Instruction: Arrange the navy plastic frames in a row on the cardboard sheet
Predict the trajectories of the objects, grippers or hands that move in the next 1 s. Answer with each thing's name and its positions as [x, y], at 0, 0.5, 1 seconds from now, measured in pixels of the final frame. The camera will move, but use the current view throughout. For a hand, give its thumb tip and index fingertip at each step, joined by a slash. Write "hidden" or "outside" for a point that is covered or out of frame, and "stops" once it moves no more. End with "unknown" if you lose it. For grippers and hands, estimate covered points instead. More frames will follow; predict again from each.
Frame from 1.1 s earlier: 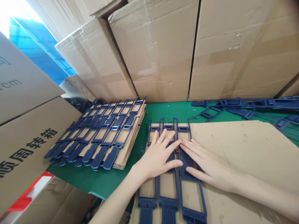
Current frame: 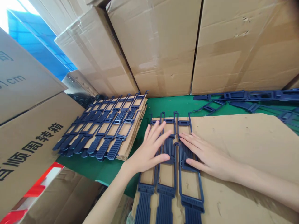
navy plastic frame with ribbed tab: [147, 184] [147, 184] [151, 188]
left hand: [172, 158]/[173, 131] [156, 162]/[161, 148] [159, 166]/[164, 151]

